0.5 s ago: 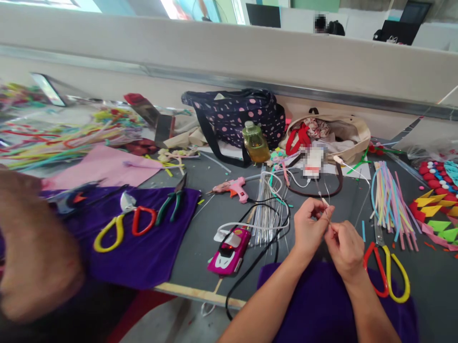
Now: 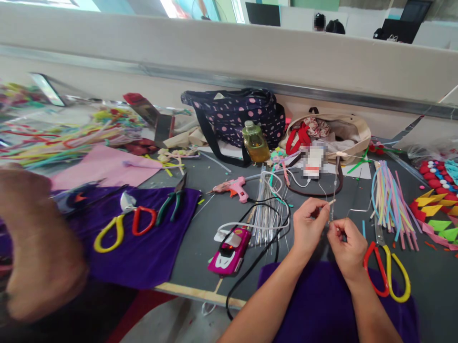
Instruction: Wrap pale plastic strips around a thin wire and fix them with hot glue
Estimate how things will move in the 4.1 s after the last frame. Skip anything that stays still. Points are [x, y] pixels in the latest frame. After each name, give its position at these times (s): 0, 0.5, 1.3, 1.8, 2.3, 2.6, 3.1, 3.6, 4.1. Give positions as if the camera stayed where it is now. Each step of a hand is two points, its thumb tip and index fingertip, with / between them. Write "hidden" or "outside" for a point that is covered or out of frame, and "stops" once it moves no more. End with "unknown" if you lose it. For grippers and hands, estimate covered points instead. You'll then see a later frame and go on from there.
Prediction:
thin bent wire with pale strip wrapping: [333, 207] [338, 217] [328, 208] [331, 212] [337, 215] [335, 218] [334, 211] [326, 206] [335, 216]
left hand: [328, 207]/[331, 211] [331, 211]/[330, 211] [332, 208]/[335, 202] [328, 204]/[326, 209] [326, 201]/[325, 205] [327, 207]/[324, 208] [331, 206]/[324, 210] [328, 206]/[326, 212] [328, 204]/[327, 208]
right hand: [333, 226]/[332, 233] [339, 221]/[339, 228] [332, 226]/[328, 231] [333, 225]/[330, 231] [336, 221]/[336, 228] [333, 222]/[335, 230] [335, 226]/[333, 231] [330, 229]/[327, 235] [333, 223]/[333, 230]

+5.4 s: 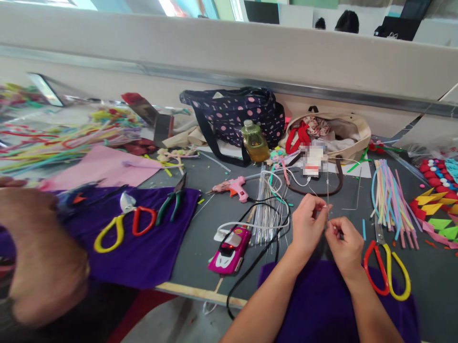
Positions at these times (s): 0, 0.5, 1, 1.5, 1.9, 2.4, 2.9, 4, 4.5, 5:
thin bent wire with pale strip wrapping: [328, 209] [331, 213] [336, 215] [334, 214] [328, 208] [325, 207] [334, 216] [328, 208] [326, 207] [333, 214]
left hand: [328, 206]/[327, 210] [324, 202]/[323, 206] [325, 201]/[322, 202] [321, 199]/[318, 199] [332, 205]/[323, 211] [324, 204]/[325, 211] [326, 204]/[327, 208] [327, 208]/[334, 205] [326, 207]/[327, 212] [327, 202]/[324, 204]

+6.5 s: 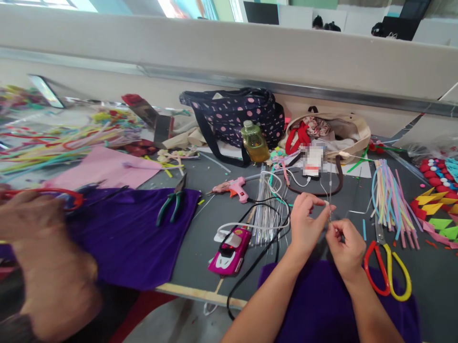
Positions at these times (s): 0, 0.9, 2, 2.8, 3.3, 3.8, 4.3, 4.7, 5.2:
thin bent wire with pale strip wrapping: [331, 208] [332, 216] [329, 208] [322, 210] [333, 216] stops
left hand: [331, 206]/[325, 209] [327, 205]/[326, 209] [331, 207]/[324, 211] [324, 204]/[322, 212] [323, 202]/[323, 210] [324, 207]/[319, 217] [324, 202]/[323, 210] [321, 203]/[322, 210] [318, 205]/[322, 210]

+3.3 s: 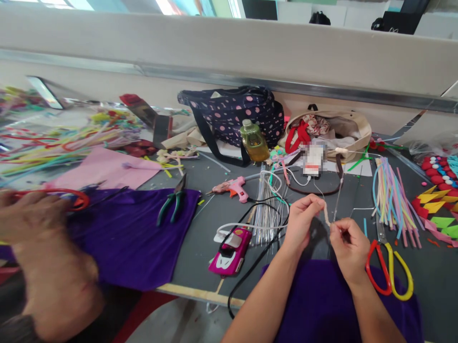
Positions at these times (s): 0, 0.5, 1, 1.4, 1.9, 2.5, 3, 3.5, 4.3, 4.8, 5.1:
thin bent wire with pale strip wrapping: [333, 215] [337, 217] [337, 217] [335, 215] [333, 216] [335, 216] [336, 213] [332, 207] [329, 205] [344, 206] [340, 209]
left hand: [324, 202]/[323, 209] [324, 207]/[320, 216] [325, 202]/[324, 210] [321, 203]/[323, 210] [319, 204]/[322, 209] [324, 204]/[325, 211] [332, 208]/[335, 200] [336, 203]/[330, 192] [337, 208]/[330, 196] [342, 231]/[333, 215] [337, 229]/[329, 217]
right hand: [333, 228]/[333, 234] [333, 226]/[337, 235] [334, 223]/[336, 230] [333, 221]/[334, 229] [331, 221]/[333, 229] [334, 222]/[339, 232] [336, 215]/[338, 224] [339, 210]/[333, 211] [353, 209]/[352, 201] [375, 162]/[367, 163] [378, 163]/[368, 167]

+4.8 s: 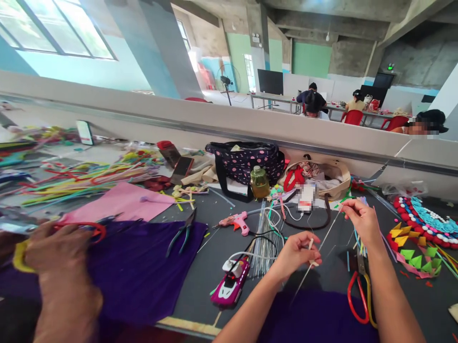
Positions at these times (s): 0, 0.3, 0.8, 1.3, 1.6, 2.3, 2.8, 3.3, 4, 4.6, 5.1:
thin bent wire with pale strip wrapping: [326, 236] [323, 239] [325, 244] [327, 246] [327, 249] [331, 253] [328, 260] [325, 254] [321, 210] [329, 232] [332, 233]
left hand: [323, 255]/[319, 244] [321, 254]/[316, 246] [322, 257]/[318, 257] [325, 259]/[321, 261] [324, 259]/[324, 258] [313, 238]/[311, 229] [330, 224]/[330, 218] [325, 218]/[326, 214] [300, 203]/[299, 203] [310, 227]/[311, 224] [312, 230]/[311, 226]
right hand: [344, 206]/[341, 206] [345, 207]/[341, 209] [347, 203]/[346, 209] [345, 205]/[346, 212] [346, 206]/[348, 212] [344, 210]/[345, 215] [325, 218]/[331, 225] [328, 206]/[327, 210] unknown

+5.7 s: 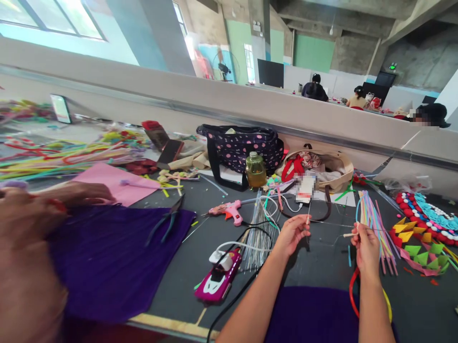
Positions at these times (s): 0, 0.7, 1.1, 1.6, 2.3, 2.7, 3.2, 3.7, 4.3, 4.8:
thin bent wire with pale strip wrapping: [331, 225] [332, 224] [332, 224] [332, 225] [331, 220] [331, 219] [332, 229] [330, 262] [328, 276] [332, 280]
left hand: [308, 219]/[310, 216] [309, 220]/[309, 216] [309, 220]/[308, 217] [310, 221]/[309, 218] [309, 221]/[307, 218] [308, 221]/[307, 218] [312, 225]/[312, 222] [314, 238]/[318, 235] [319, 237]/[322, 234] [324, 236]/[325, 233]
right hand: [359, 225]/[357, 227] [362, 225]/[359, 225] [363, 225]/[358, 229] [363, 225]/[359, 229] [361, 225]/[356, 222] [358, 224]/[354, 223] [363, 227]/[360, 222] [359, 231]/[342, 232] [344, 270]/[349, 247] [331, 269]/[329, 263]

